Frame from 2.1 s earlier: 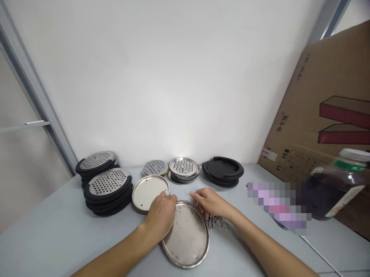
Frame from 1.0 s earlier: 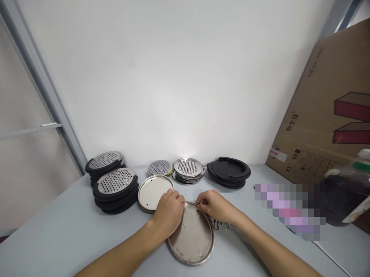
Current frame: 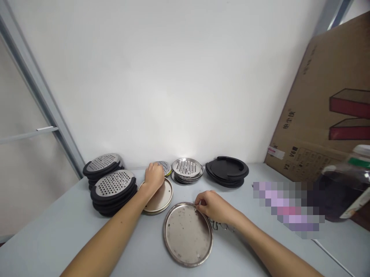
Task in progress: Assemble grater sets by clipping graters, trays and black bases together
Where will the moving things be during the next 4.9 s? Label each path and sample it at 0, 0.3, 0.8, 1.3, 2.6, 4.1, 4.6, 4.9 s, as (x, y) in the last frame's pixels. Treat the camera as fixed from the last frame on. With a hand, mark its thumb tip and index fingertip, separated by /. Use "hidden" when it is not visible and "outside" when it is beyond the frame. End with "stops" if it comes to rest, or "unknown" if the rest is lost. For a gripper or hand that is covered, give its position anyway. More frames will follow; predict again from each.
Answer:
flat perforated grater disc: (161, 167) (161, 167) (161, 164) (192, 201) (188, 237) (187, 233) stops
left hand: (162, 170)/(162, 171) (162, 170)/(163, 171) (163, 166)/(164, 168) (191, 211)/(192, 212) (184, 268)/(194, 214) (182, 254)/(192, 207) (180, 255)/(192, 209) (180, 254)/(189, 213)
right hand: (199, 206)/(196, 209) (199, 206)/(196, 209) (199, 206)/(196, 209) (197, 182)/(197, 193) (197, 225)/(191, 220) (205, 245)/(187, 213) (204, 244)/(187, 217) (204, 243)/(186, 214)

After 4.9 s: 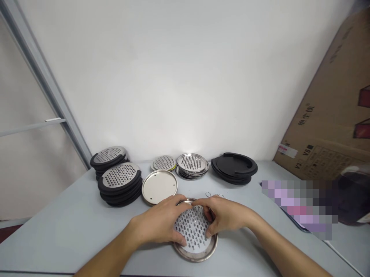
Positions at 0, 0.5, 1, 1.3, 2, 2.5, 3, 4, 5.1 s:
flat perforated grater disc: (193, 229) (193, 229) (193, 230) (193, 230) (193, 232) (193, 230) (193, 231) (193, 232) (194, 243)
rimmed perforated steel grater lid: (191, 162) (191, 162) (191, 162) (191, 162) (191, 162) (191, 162) (192, 161) (193, 161) (199, 205)
left hand: (186, 248)/(196, 208) (187, 246)/(195, 210) (186, 246)/(196, 207) (186, 247)/(196, 207) (190, 245)/(194, 207) (197, 236)/(198, 204) (198, 235)/(199, 203) (197, 225)/(198, 201) (172, 185)/(175, 184)
right hand: (210, 238)/(191, 208) (211, 237)/(191, 206) (210, 238)/(190, 209) (210, 239)/(191, 209) (195, 174)/(191, 169) (196, 172)/(193, 174) (196, 170)/(194, 172) (199, 169)/(196, 167) (211, 187)/(212, 190)

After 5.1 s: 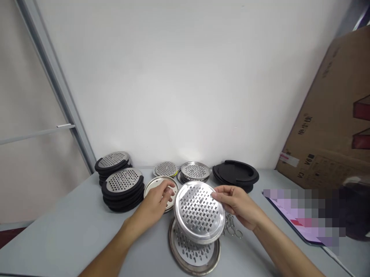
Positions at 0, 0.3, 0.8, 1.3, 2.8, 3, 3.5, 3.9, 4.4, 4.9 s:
rimmed perforated steel grater lid: (199, 210) (200, 226) (197, 232) (193, 236) stops
black round base: (235, 172) (235, 172) (235, 172) (235, 172) (235, 172) (235, 172) (235, 172) (235, 172) (235, 173) (216, 189)
left hand: (174, 190)/(177, 189) (182, 248)/(183, 204) (175, 274)/(181, 214) (177, 272)/(180, 213) (177, 267)/(179, 220) stops
right hand: (211, 194)/(212, 197) (211, 208)/(213, 213) (209, 216)/(209, 217) (206, 225)/(202, 213) (211, 267)/(199, 216) (206, 230)/(203, 208) (221, 200)/(220, 190) (233, 192)/(236, 175) (239, 189)/(239, 183) (236, 190)/(232, 187)

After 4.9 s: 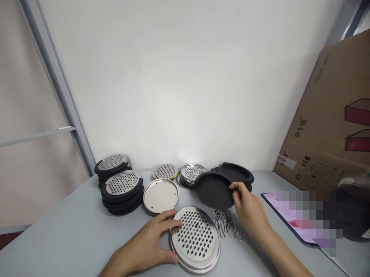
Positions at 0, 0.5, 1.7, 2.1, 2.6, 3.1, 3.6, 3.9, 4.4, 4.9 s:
round steel tray: (195, 242) (195, 242) (195, 242) (195, 246) (214, 219) (214, 213) (207, 220) (206, 222) (210, 227) (211, 228)
rimmed perforated steel grater lid: (195, 238) (196, 240) (196, 240) (195, 243) (214, 215) (214, 209) (207, 216) (205, 218) (210, 224) (211, 225)
black round base: (216, 190) (202, 222) (184, 216) (184, 214) (178, 203) (179, 205) (190, 215) (192, 219) (195, 224) (197, 225)
left hand: (178, 266)/(181, 222) (174, 238)/(177, 210) (167, 196)/(170, 191) (166, 196)/(168, 191) (160, 193)/(159, 186) (168, 197)/(163, 188) (181, 222)/(171, 192) (187, 239)/(175, 193) (188, 263)/(175, 194) (193, 268)/(175, 195)
right hand: (235, 191)/(231, 189) (219, 201)/(216, 206) (209, 219)/(207, 211) (206, 225)/(207, 222) (219, 195)/(220, 201) (225, 192)/(222, 192) (211, 206)/(210, 195) (211, 207)/(209, 192) (223, 193)/(210, 195) (221, 196)/(213, 196)

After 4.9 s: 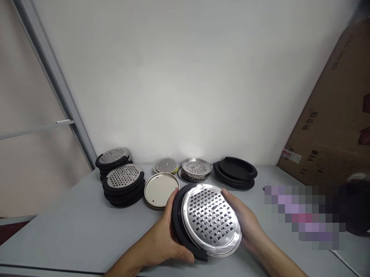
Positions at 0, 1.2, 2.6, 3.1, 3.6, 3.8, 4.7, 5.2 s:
rimmed perforated steel grater lid: (212, 219) (192, 224) (193, 225) (194, 211) hidden hidden hidden hidden
black round base: (197, 222) (189, 224) (190, 225) (192, 206) (195, 236) (195, 235) (194, 238) (194, 240)
left hand: (193, 263)/(175, 189) (183, 215)/(181, 198) (184, 211)/(183, 199) (163, 193)/(179, 193) (185, 229)/(188, 202) (186, 226)/(187, 202) (180, 216)/(172, 219) (177, 212)/(168, 222)
right hand: (223, 190)/(214, 190) (212, 210)/(205, 215) (211, 217)/(202, 222) (215, 217)/(207, 213) (211, 218)/(204, 213) (212, 215)/(204, 210) (201, 209)/(196, 205) (199, 210)/(193, 208)

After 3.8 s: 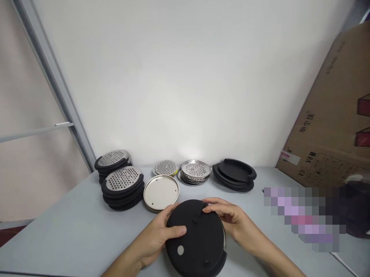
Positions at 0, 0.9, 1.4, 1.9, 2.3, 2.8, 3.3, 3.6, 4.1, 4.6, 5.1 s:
black round base: (195, 239) (194, 241) (194, 244) (194, 241) (193, 244) stops
metal wire clip: hidden hidden hidden hidden hidden (211, 201) (204, 207) (201, 209) (196, 210) (195, 212) (191, 209)
left hand: (186, 229)/(186, 205) (179, 219)/(172, 223) (177, 215)/(168, 225) (199, 204)/(196, 208) (196, 216)/(193, 220) (195, 215)/(193, 219) (199, 214)/(202, 205) (200, 212)/(203, 211) (195, 212)/(194, 214) (194, 210)/(197, 211) (192, 209)/(198, 211)
right hand: (212, 218)/(204, 213) (201, 212)/(195, 207) (199, 213)/(192, 210) (212, 195)/(210, 198) (220, 208)/(216, 210) (214, 204)/(215, 210) (206, 205)/(210, 211) (207, 210)/(211, 215) (217, 214)/(214, 212) (224, 221)/(216, 220) (223, 218)/(217, 219)

